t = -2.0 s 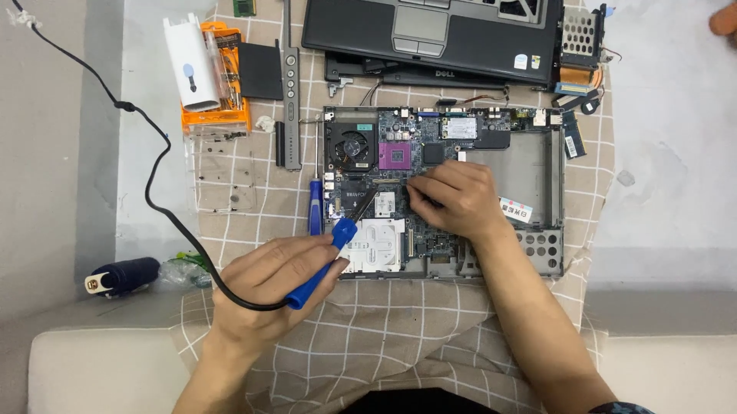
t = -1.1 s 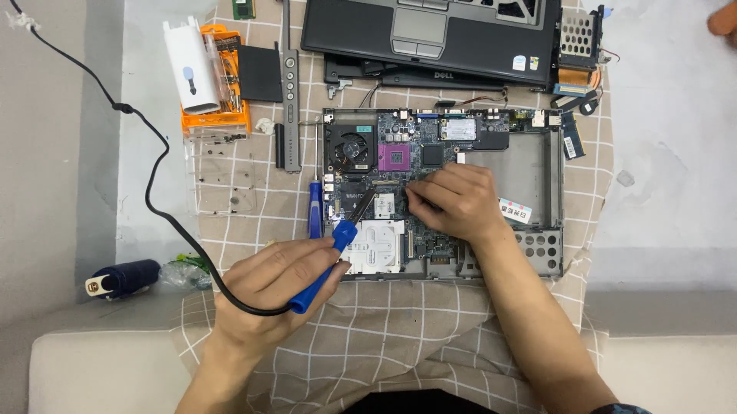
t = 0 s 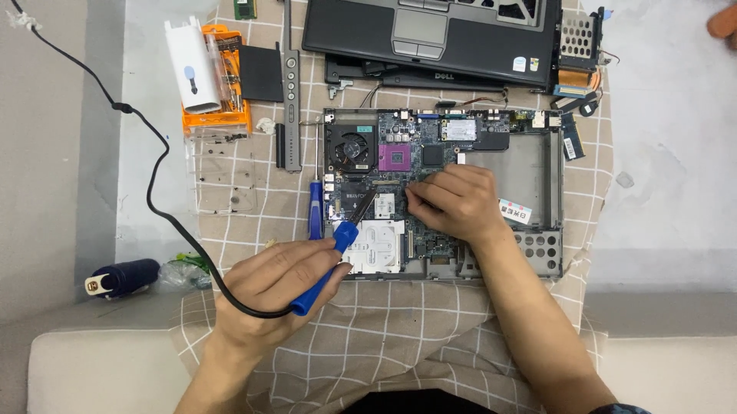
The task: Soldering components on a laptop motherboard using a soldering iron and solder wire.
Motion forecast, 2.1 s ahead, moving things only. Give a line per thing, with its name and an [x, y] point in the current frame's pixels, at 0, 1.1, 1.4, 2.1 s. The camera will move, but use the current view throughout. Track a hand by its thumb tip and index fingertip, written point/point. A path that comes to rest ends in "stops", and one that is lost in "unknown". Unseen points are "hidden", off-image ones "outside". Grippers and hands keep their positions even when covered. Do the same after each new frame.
left hand: [340, 267]/[334, 254] [340, 262]/[331, 247] [333, 256]/[318, 234] [331, 252]/[318, 234]

